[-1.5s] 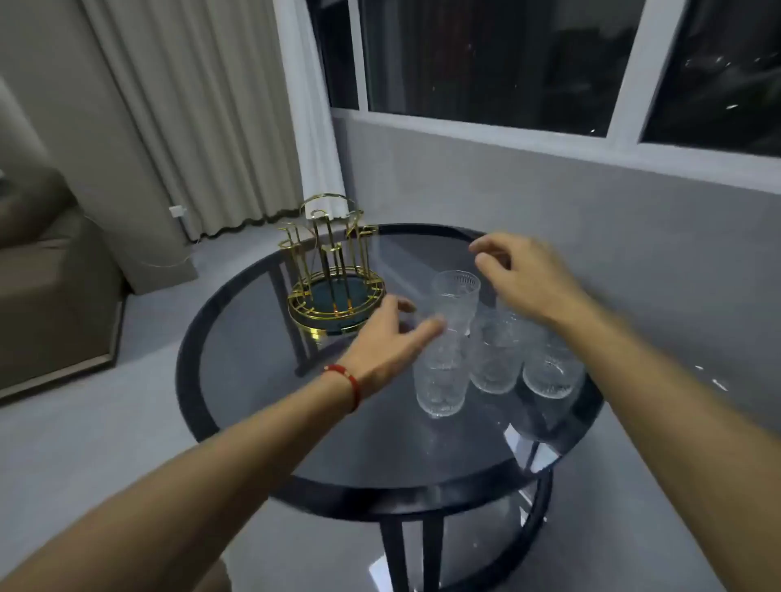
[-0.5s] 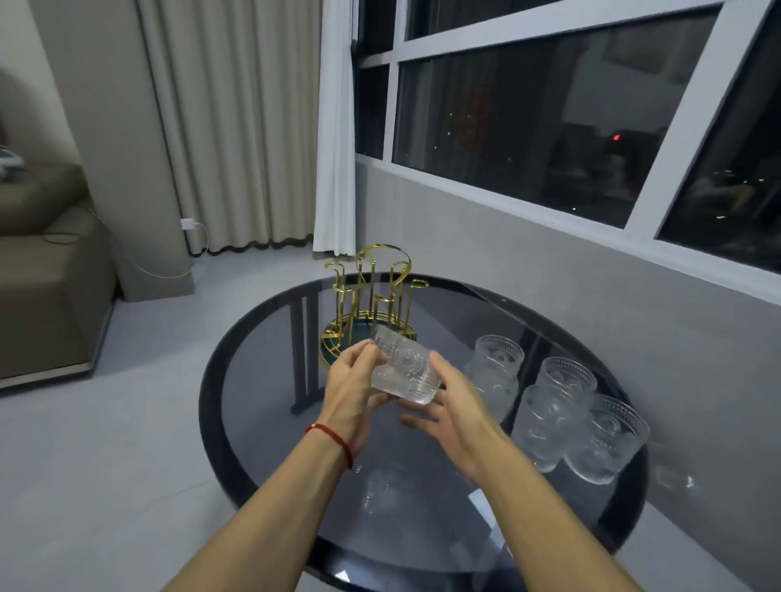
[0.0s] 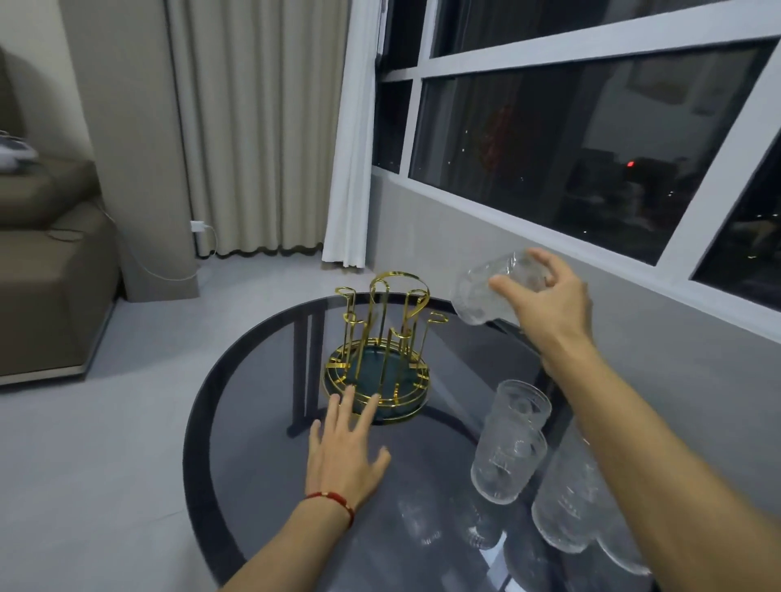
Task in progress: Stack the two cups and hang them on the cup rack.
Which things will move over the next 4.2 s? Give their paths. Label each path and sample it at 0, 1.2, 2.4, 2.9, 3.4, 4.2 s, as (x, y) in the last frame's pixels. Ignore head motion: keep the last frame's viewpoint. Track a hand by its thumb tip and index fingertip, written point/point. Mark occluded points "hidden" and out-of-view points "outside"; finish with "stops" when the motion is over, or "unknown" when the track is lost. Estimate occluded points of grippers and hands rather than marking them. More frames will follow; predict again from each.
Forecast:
clear ribbed glass cup: (498, 288) (374, 302) stops
clear ribbed glass cup: (506, 460) (506, 460) (475, 430) (482, 359) (465, 273) (417, 306)
left hand: (388, 441)/(374, 389) (393, 442)/(380, 387) (513, 439)/(459, 391) (401, 401)/(396, 400) (399, 434)/(384, 394) (398, 442)/(388, 404)
right hand: (491, 276)/(524, 247) (372, 293)/(371, 282) (533, 458)/(511, 443) (502, 342)/(521, 331) (465, 249)/(491, 235) (418, 295)/(413, 272)

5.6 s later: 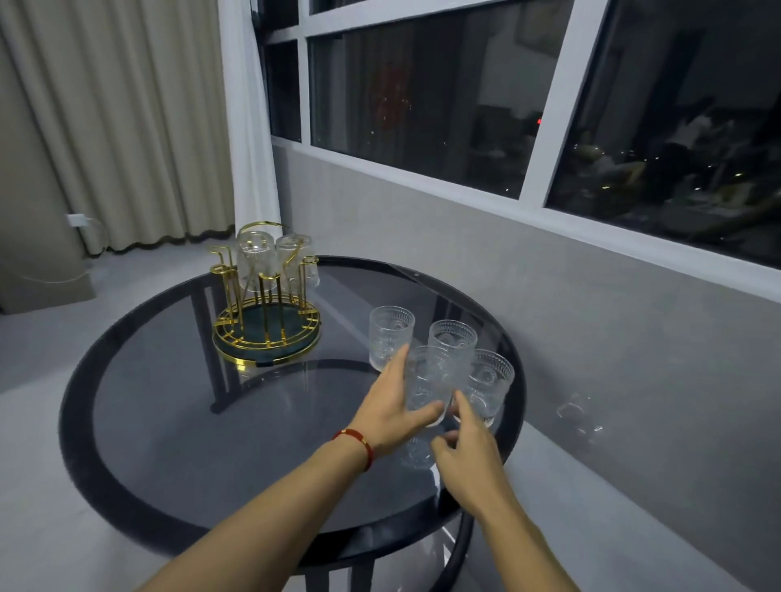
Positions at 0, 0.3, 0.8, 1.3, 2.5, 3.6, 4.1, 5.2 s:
clear ribbed glass cup: (426, 382) (406, 392) (321, 366) (299, 265) (221, 271) stops
clear ribbed glass cup: (484, 386) (484, 386) (484, 386) (484, 386) (484, 386) (484, 386) (488, 377) (341, 257)
left hand: (445, 405)/(408, 342) (434, 391)/(393, 351) (326, 353)/(294, 331) (269, 368)/(254, 335) (270, 376)/(256, 337) (421, 414)/(409, 354) (414, 394)/(387, 336) (290, 356)/(281, 334)
right hand: (438, 437)/(455, 383) (428, 432)/(420, 389) (341, 369)/(321, 369) (294, 263)/(317, 246) (208, 259)/(225, 247) (472, 400)/(545, 376) (453, 389)/(506, 370) (343, 236)/(368, 222)

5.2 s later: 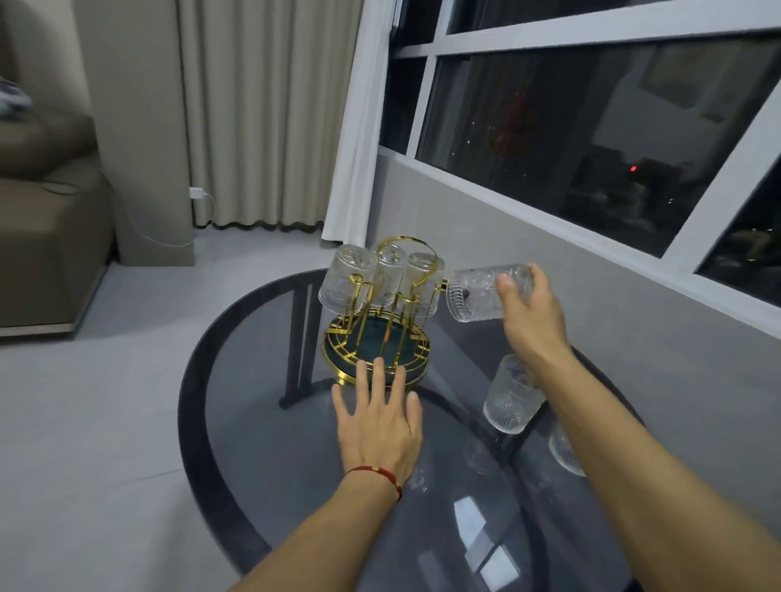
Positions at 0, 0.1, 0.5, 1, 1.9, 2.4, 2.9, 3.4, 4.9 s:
clear ribbed glass cup: (488, 293) (480, 284) (444, 291) (433, 310) (440, 312) stops
clear ribbed glass cup: (567, 449) (567, 449) (567, 449) (567, 449) (567, 449) (597, 440) (459, 425) (406, 321) (357, 307)
left hand: (413, 391)/(400, 360) (412, 395)/(397, 362) (411, 395)/(397, 362) (409, 395)/(394, 361) (497, 446)/(492, 386) (538, 459)/(519, 399) (477, 430)/(449, 374) (366, 390)/(363, 363) (381, 417)/(376, 368)
right hand: (505, 271)/(527, 259) (492, 262)/(517, 247) (438, 268)/(469, 250) (422, 295)/(449, 265) (562, 447)/(637, 437) (563, 462)/(616, 443) (472, 445)/(482, 408) (406, 315)/(433, 283) (481, 362)/(488, 353)

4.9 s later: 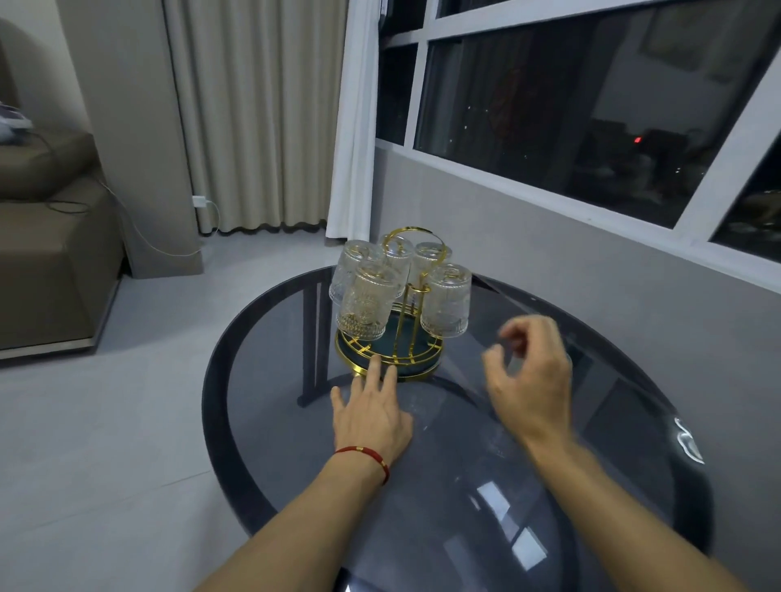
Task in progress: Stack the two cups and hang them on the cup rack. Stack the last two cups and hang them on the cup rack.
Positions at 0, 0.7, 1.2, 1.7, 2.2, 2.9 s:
clear ribbed glass cup: hidden (518, 380) (473, 378) (451, 286) (415, 304) (411, 313)
left hand: (400, 408)/(392, 361) (508, 408)/(470, 359) (474, 355)/(447, 343) (411, 403)/(391, 352) (404, 408)/(390, 355) (402, 409)/(390, 359)
right hand: (497, 347)/(503, 337) (489, 404)/(529, 385) (486, 392)/(487, 372) (442, 290)/(467, 246) (402, 291)/(432, 261) (419, 313)/(438, 274)

